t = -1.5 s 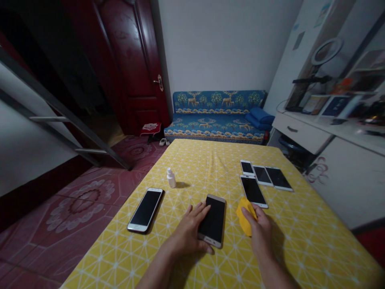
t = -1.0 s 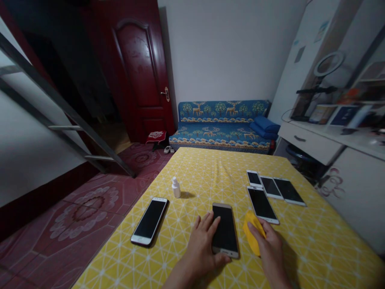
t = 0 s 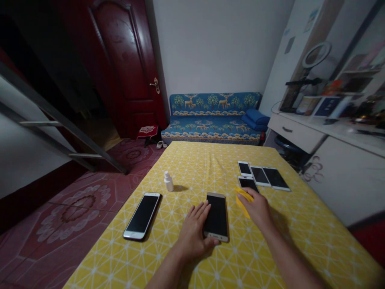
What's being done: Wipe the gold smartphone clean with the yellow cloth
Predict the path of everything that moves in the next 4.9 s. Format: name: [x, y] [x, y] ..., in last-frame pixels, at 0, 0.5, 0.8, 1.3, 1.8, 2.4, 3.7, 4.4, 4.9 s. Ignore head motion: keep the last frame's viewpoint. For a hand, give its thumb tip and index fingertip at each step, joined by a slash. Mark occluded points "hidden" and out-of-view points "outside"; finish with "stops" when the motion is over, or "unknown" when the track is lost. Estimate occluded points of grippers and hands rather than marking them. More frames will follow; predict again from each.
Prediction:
yellow cloth: [243, 200] [227, 199] [225, 199] [226, 225] [225, 223] [218, 194] [213, 197] [209, 199] [207, 218]
left hand: [220, 244]/[211, 206] [219, 244]/[211, 205] [218, 243]/[209, 204] [218, 243]/[209, 204] [218, 243]/[209, 203] [217, 244]/[209, 204] [217, 244]/[209, 204] [219, 243]/[204, 198] [219, 245]/[210, 203]
right hand: [239, 193]/[238, 191] [228, 199]/[220, 195] [230, 203]/[220, 198] [234, 233]/[221, 229] [237, 230]/[220, 229] [222, 197]/[215, 199] [220, 199]/[212, 201] [212, 204]/[205, 206] [214, 230]/[205, 231]

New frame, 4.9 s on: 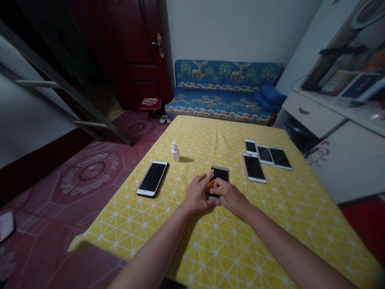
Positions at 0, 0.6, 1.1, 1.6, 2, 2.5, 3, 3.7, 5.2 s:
yellow cloth: [211, 185] [213, 194] [229, 198] [229, 174] [221, 166] [217, 164] [231, 171] [231, 192] [230, 178]
left hand: [220, 206]/[215, 173] [217, 208]/[213, 175] [220, 203]/[214, 175] [219, 202]/[214, 176] [220, 203]/[214, 175] [220, 203]/[214, 174] [219, 201]/[213, 174] [219, 201]/[213, 175] [207, 185]/[211, 179]
right hand: [216, 195]/[208, 195] [223, 200]/[210, 203] [235, 205]/[225, 203] [234, 179]/[225, 176] [222, 167]/[218, 169] [222, 168]/[214, 168] [235, 175]/[227, 169] [238, 198]/[229, 191] [234, 180]/[224, 176]

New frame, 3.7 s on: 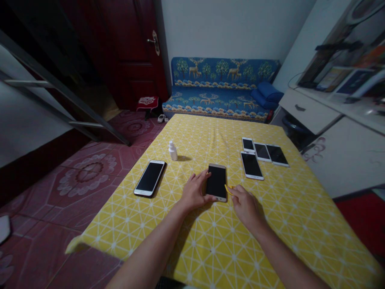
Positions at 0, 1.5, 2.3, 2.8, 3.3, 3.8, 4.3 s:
gold smartphone: [216, 182] [212, 178] [211, 177] stops
yellow cloth: [229, 189] [227, 176] [225, 186] [227, 181] [228, 175] [229, 180] [228, 169]
left hand: [216, 199]/[211, 173] [205, 183]/[209, 177] [206, 184]/[206, 176] [198, 183]/[206, 177] [199, 182]/[205, 178] [203, 182]/[204, 182] [209, 188]/[211, 188]
right hand: [236, 196]/[226, 189] [231, 178]/[221, 174] [234, 193]/[221, 188] [236, 188]/[221, 182] [233, 179]/[225, 174] [227, 182]/[227, 181] [230, 171]/[225, 167]

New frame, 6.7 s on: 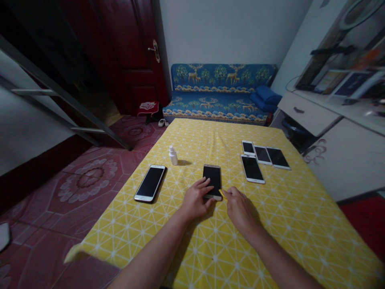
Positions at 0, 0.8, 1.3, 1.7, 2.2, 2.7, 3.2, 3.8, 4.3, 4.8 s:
yellow cloth: [222, 193] [221, 168] [222, 192] [225, 198] [226, 183] [223, 182] [218, 193] [224, 177] [223, 177] [223, 188]
left hand: [214, 201]/[215, 188] [214, 200]/[215, 188] [214, 200]/[214, 188] [215, 200]/[214, 188] [208, 196]/[215, 189] [209, 190]/[211, 188] [209, 191]/[211, 187] [208, 188]/[212, 189] [207, 192]/[210, 182] [207, 192]/[210, 182]
right hand: [230, 198]/[221, 194] [224, 172]/[219, 169] [229, 199]/[220, 190] [223, 200]/[222, 197] [229, 186]/[224, 182] [229, 186]/[221, 183] [226, 202]/[213, 199] [230, 182]/[220, 180] [230, 182]/[220, 179] [233, 196]/[218, 192]

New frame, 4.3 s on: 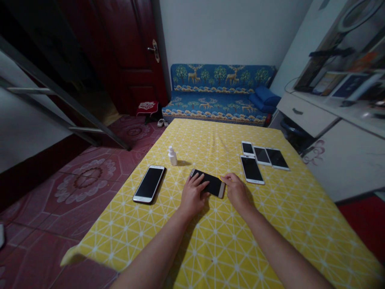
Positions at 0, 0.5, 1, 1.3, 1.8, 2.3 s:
yellow cloth: [223, 178] [223, 189] [223, 193] [223, 183] [218, 178] [218, 189]
right hand: [230, 183]/[219, 180] [233, 197]/[218, 193] [233, 203]/[218, 196] [230, 191]/[217, 188] [221, 183]/[213, 183] [224, 196]/[210, 196]

